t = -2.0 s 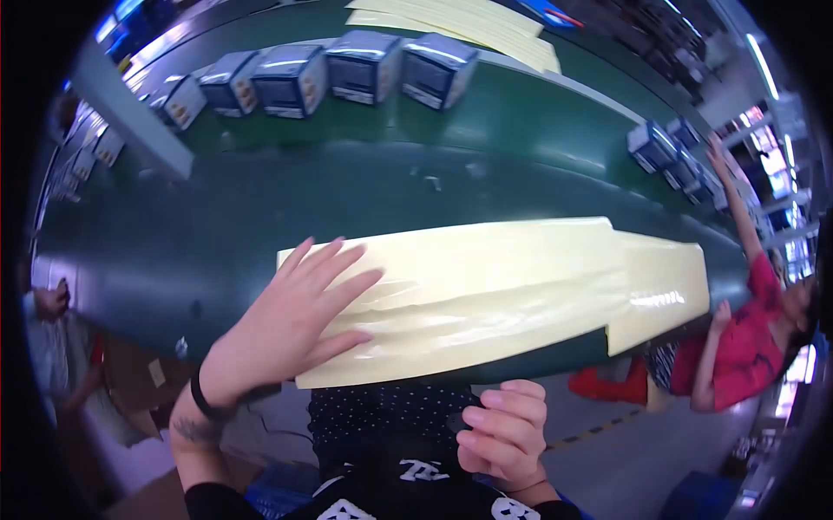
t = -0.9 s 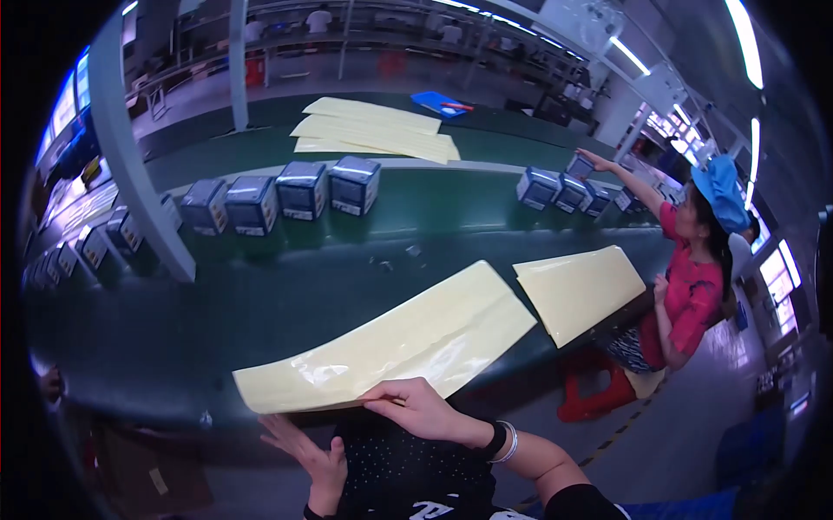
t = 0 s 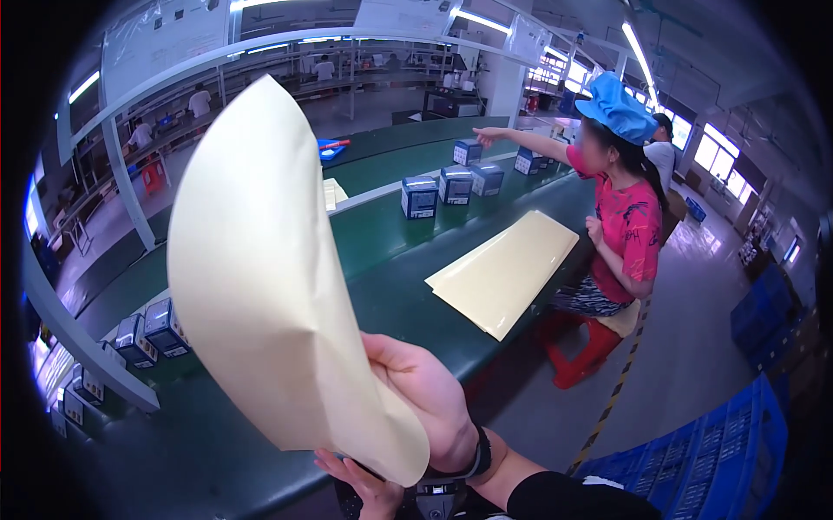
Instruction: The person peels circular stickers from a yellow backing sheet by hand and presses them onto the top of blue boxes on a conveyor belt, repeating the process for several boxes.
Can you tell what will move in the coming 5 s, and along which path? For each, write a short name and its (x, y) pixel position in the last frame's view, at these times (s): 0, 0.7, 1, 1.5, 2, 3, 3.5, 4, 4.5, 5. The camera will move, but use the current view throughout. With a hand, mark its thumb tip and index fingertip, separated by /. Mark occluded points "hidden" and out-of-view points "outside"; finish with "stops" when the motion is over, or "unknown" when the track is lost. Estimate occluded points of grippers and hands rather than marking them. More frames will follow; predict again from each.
yellow sticker backing sheet: (273, 286) (384, 390) (358, 409) (325, 380) (304, 402) (298, 380) stops
left hand: (387, 445)/(356, 433) (234, 468)/(218, 449) (221, 434)/(200, 411) (313, 456)/(282, 417) (337, 428)/(334, 425) (346, 432)/(344, 425) (346, 419)/(340, 402) (351, 418)/(343, 401) (315, 423)/(308, 407) unknown
right hand: (362, 336)/(300, 325) (409, 346)/(407, 321) (409, 391)/(405, 366) (391, 381)/(393, 353) (368, 396)/(365, 374) (401, 381)/(397, 376) (423, 357)/(419, 352) (408, 367)/(404, 358) (384, 383)/(376, 369) (382, 380)/(376, 368)

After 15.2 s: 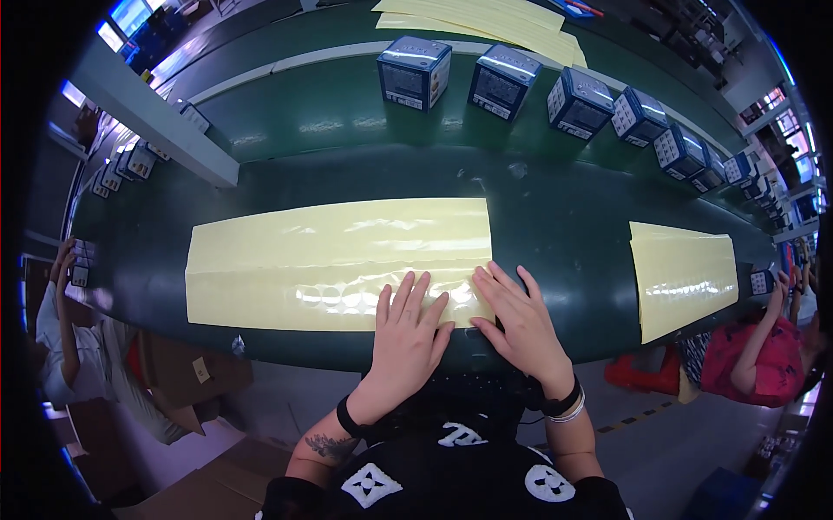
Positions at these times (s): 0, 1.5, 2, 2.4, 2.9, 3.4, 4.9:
left hand: (449, 329)/(445, 295) (385, 85)/(384, 77) (386, 78)/(385, 71) (388, 74)/(392, 59) (418, 116)/(423, 66) (522, 320)/(529, 279) (481, 84)/(484, 76)
right hand: (474, 322)/(474, 277) (476, 332)/(482, 296) unknown

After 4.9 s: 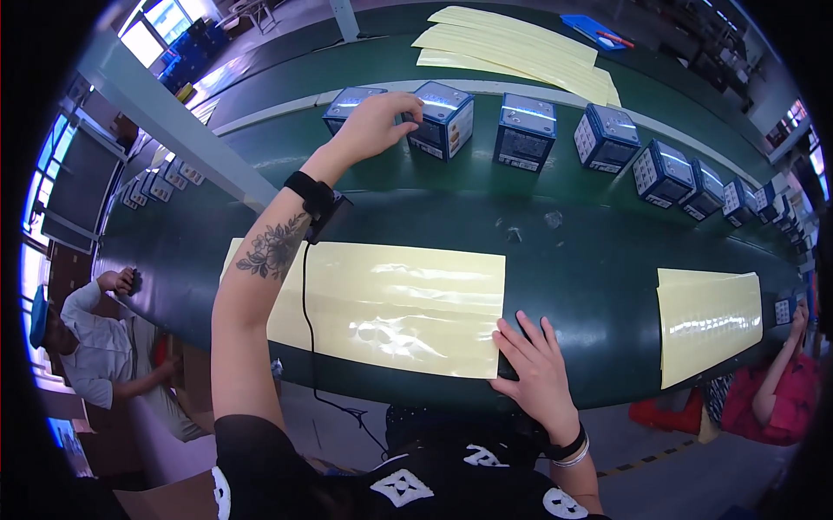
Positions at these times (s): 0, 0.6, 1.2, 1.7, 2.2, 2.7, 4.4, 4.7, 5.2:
yellow sticker backing sheet: (364, 307) (364, 307) (364, 307) (364, 307) (364, 307) (364, 307) (450, 322) (484, 316) (484, 316)
clear round sticker: (415, 118) (439, 113) hidden hidden hidden hidden hidden hidden hidden
clear round sticker: hidden hidden hidden hidden (525, 206) (515, 124) hidden hidden hidden
clear round sticker: hidden hidden hidden hidden hidden hidden hidden (615, 243) (603, 133)
left hand: (415, 129)/(418, 120) (438, 123)/(440, 113) (453, 359)/(465, 335) (457, 369)/(461, 363) (515, 209)/(510, 197) (517, 131)/(514, 120) (533, 380)/(548, 370) (612, 251)/(611, 235) (607, 139)/(602, 133)

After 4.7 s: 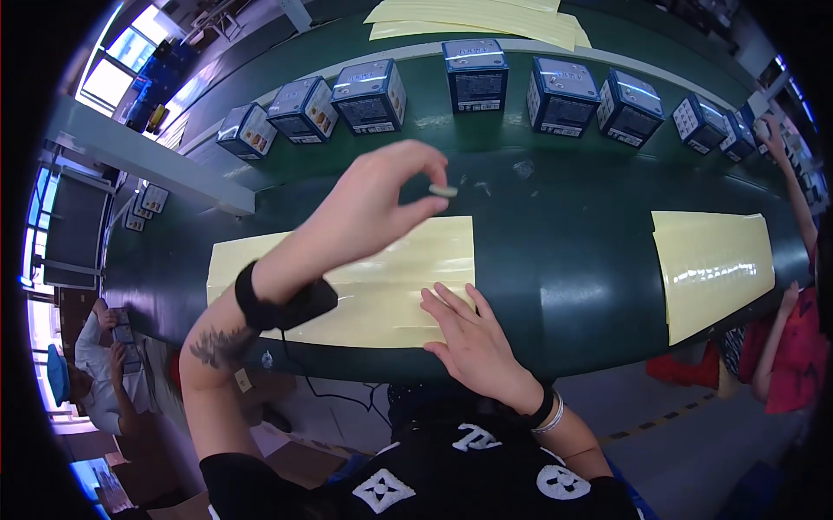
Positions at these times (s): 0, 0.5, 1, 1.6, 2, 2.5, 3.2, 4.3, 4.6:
yellow sticker backing sheet: (349, 286) (349, 286) (349, 286) (439, 279) (457, 278) (457, 278) (491, 289) (596, 278) (596, 278)
clear round sticker: (442, 191) (471, 67) (469, 56) hidden hidden hidden hidden hidden hidden
left hand: (439, 202)/(434, 183) (477, 72)/(470, 66) (467, 70)/(468, 48) (502, 346)/(515, 311) (522, 333)/(528, 319) (533, 330)/(543, 315) (554, 345)/(559, 337) (567, 147)/(576, 112) (567, 337)/(577, 313)
right hand: (429, 344)/(424, 303) (436, 344)/(432, 305) (455, 343)/(450, 308) (553, 337)/(549, 301) (534, 336)/(537, 308) (544, 337)/(549, 311) (561, 352)/(566, 311) (581, 336)/(593, 300) (579, 339)/(585, 305)

